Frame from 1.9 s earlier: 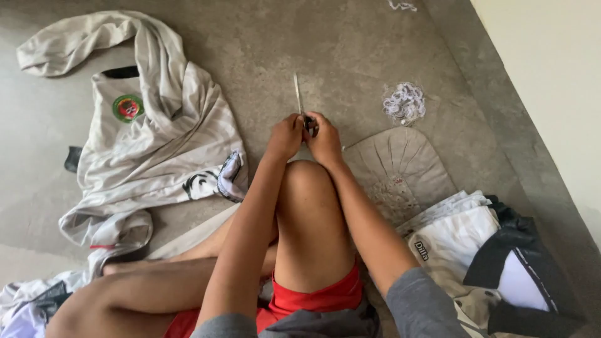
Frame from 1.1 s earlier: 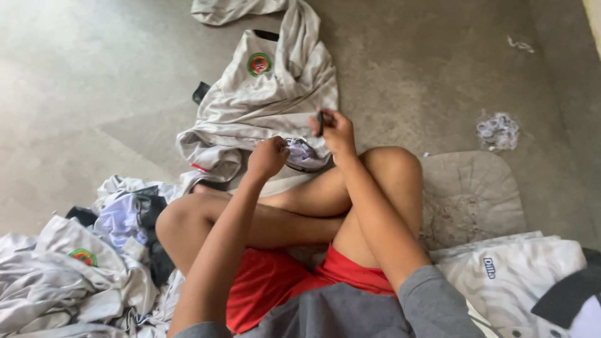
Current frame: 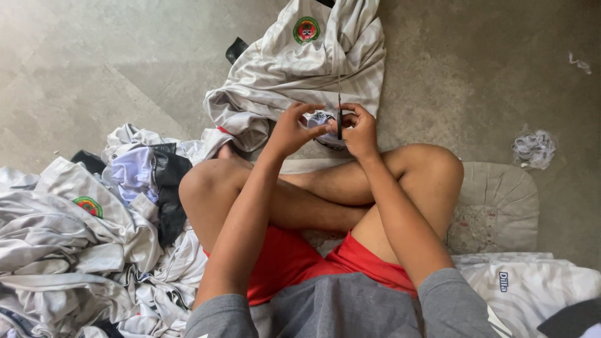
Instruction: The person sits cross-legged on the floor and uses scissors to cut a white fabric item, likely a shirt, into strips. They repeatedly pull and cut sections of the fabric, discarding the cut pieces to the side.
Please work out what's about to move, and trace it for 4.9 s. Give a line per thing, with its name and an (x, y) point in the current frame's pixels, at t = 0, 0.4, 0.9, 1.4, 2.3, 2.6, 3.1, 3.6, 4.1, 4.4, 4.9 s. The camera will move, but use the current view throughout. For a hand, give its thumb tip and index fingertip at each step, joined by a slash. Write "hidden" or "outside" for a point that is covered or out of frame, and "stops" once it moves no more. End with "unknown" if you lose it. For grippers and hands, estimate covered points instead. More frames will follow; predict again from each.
black-handled scissors: (339, 108) (340, 109) (338, 110) (341, 109) (327, 142) (328, 137) (329, 130) (327, 129) (328, 128) (328, 129) (341, 123)
left hand: (328, 130)/(322, 108) (324, 122)/(317, 119) (315, 112)/(312, 112) (312, 107)/(312, 109) (304, 94)/(305, 93) (309, 100)/(310, 100) (314, 104)/(315, 104) (315, 106)/(315, 105) (313, 106)/(313, 107) (313, 107)/(313, 108) (306, 101)/(307, 103)
right hand: (327, 123)/(338, 106) (327, 123)/(336, 108) (326, 124)/(336, 109) (328, 123)/(337, 108) (324, 149)/(318, 146) (326, 141)/(319, 137) (327, 134)/(319, 133) (324, 133)/(318, 133) (325, 132)/(320, 134) (326, 131)/(321, 137) (334, 125)/(332, 122)

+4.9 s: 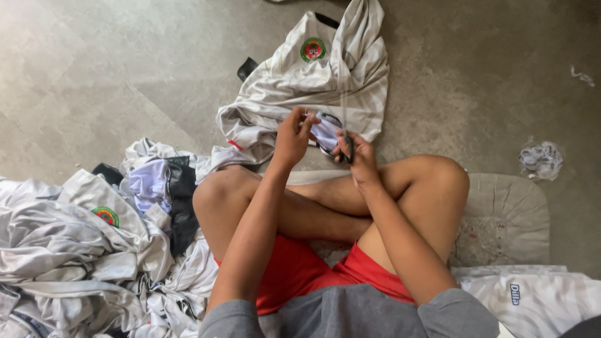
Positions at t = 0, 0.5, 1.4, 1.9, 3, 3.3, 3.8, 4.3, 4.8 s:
black-handled scissors: (347, 134) (443, 110) (550, 183) (524, 129) (352, 123) (354, 119) (350, 114) (349, 107) (352, 113)
left hand: (312, 114)/(313, 116) (423, 111)/(422, 115) (477, 188)/(475, 189) (426, 110)/(437, 104) (321, 139)/(325, 102) (333, 134)/(331, 131) (329, 127)/(317, 140) (318, 120)/(310, 134) (305, 110)/(312, 114)
right hand: (339, 136)/(338, 133) (418, 117)/(437, 106) (543, 174)/(560, 181) (510, 126)/(515, 124) (343, 138)/(348, 122) (340, 138)/(349, 118) (354, 129)/(356, 113) (354, 119)/(355, 107) (337, 117)/(351, 109)

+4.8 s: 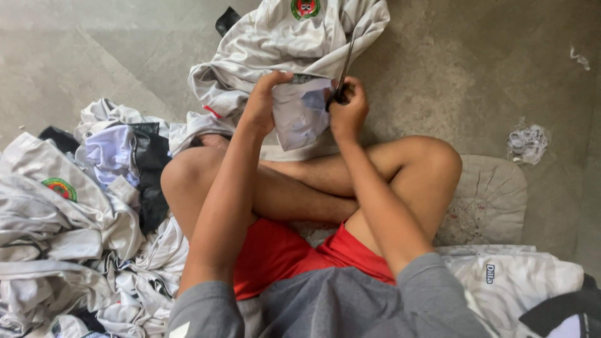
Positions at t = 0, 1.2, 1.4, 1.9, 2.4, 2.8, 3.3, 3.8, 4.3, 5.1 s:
black-handled scissors: (342, 83) (349, 93) (347, 99) (338, 114) (348, 109) (323, 118) (322, 116) (322, 107) (324, 106) (343, 103)
left hand: (290, 75)/(297, 80) (286, 90)/(277, 72) (321, 110)/(327, 89) (330, 105)/(329, 103) (311, 89)/(308, 88) (294, 80)/(296, 81) (300, 82)/(299, 84) (301, 95)/(305, 94) (300, 97)/(306, 95) (318, 108)/(319, 107)
right hand: (326, 86)/(341, 78) (330, 97)/(346, 89) (331, 106)/(346, 96) (325, 126)/(336, 115) (332, 117)/(340, 105) (317, 130)/(314, 127) (317, 128)/(310, 121) (318, 116)/(312, 114) (319, 114)/(315, 113) (319, 112)/(334, 95)

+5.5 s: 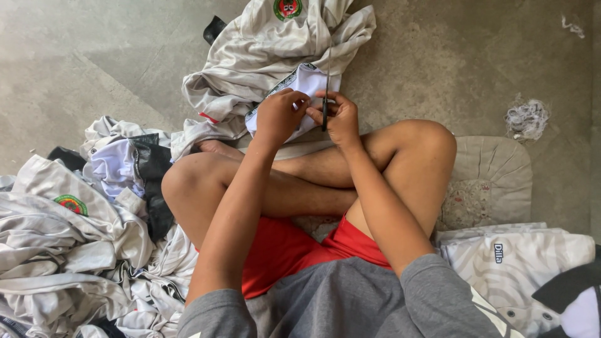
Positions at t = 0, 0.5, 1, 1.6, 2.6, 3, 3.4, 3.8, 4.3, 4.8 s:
black-handled scissors: (326, 99) (348, 92) (494, 97) (508, 133) (447, 57) (322, 56) (321, 58) (341, 64) (339, 90) (350, 93)
white long-sleeved shirt with round badge: (279, 59) (279, 59) (279, 59) (279, 59) (279, 59) (275, 50) (274, 43) (275, 50) stops
left hand: (306, 102)/(306, 101) (323, 102)/(324, 101) (455, 78)/(449, 84) (503, 104)/(515, 93) (280, 74)/(283, 72) (291, 82)/(290, 64) (292, 64)/(292, 60) (290, 81)/(291, 76) (322, 104)/(323, 87) (331, 101)/(333, 99)
right hand: (305, 111)/(317, 93) (331, 93)/(342, 80) (474, 92)/(490, 97) (489, 138)/(511, 130) (428, 62)/(441, 44) (317, 73)/(321, 54) (318, 70)/(322, 58) (331, 76)/(338, 63) (325, 103)/(331, 86) (333, 106)/(342, 88)

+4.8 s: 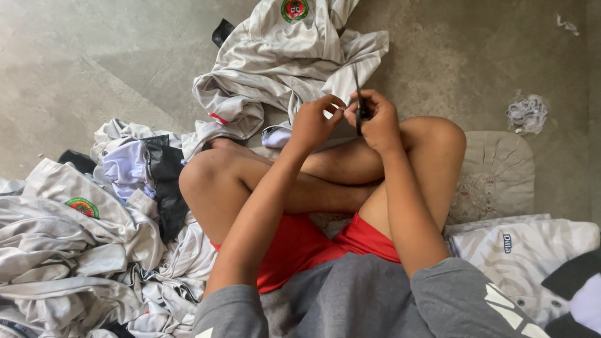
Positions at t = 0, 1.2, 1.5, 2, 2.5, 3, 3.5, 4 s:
black-handled scissors: (360, 100) (366, 135) (356, 126) (356, 122) (354, 121) (362, 114) (362, 112) (358, 120)
white long-sleeved shirt with round badge: (286, 64) (292, 54) (294, 54) (296, 52) stops
left hand: (341, 108)/(343, 106) (324, 90)/(326, 89) (328, 92)/(329, 91) (333, 100)/(337, 97) (332, 104)/(336, 101) (329, 97)/(334, 93) (323, 83)/(323, 81) (324, 81)/(325, 81)
right hand: (343, 113)/(351, 95) (360, 141)/(356, 143) (354, 132)/(347, 134) (353, 126)/(344, 127) (352, 122)/(342, 127) (361, 111)/(348, 117) (359, 115)/(348, 116) (340, 129)/(344, 115)

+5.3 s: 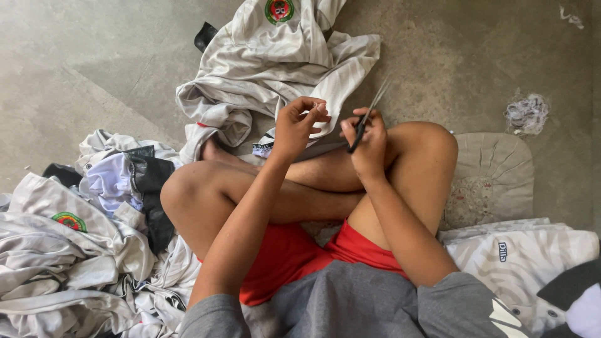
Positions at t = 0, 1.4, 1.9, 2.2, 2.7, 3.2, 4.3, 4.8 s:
black-handled scissors: (365, 117) (330, 151) (332, 149) (332, 148) (332, 145) (333, 145) (371, 121) (366, 121)
left hand: (323, 105)/(325, 104) (324, 104)/(325, 103) (325, 105)/(327, 105) (325, 106)/(328, 105) (325, 106)/(327, 106) (325, 105)/(326, 106) (325, 106)/(330, 108) (332, 120)/(331, 117)
right hand: (344, 123)/(356, 112) (318, 152)/(316, 151) (321, 146)/(319, 149) (320, 145)/(319, 148) (320, 144)/(319, 146) (321, 141)/(320, 148) (357, 117)/(359, 117) (347, 122)/(351, 116)

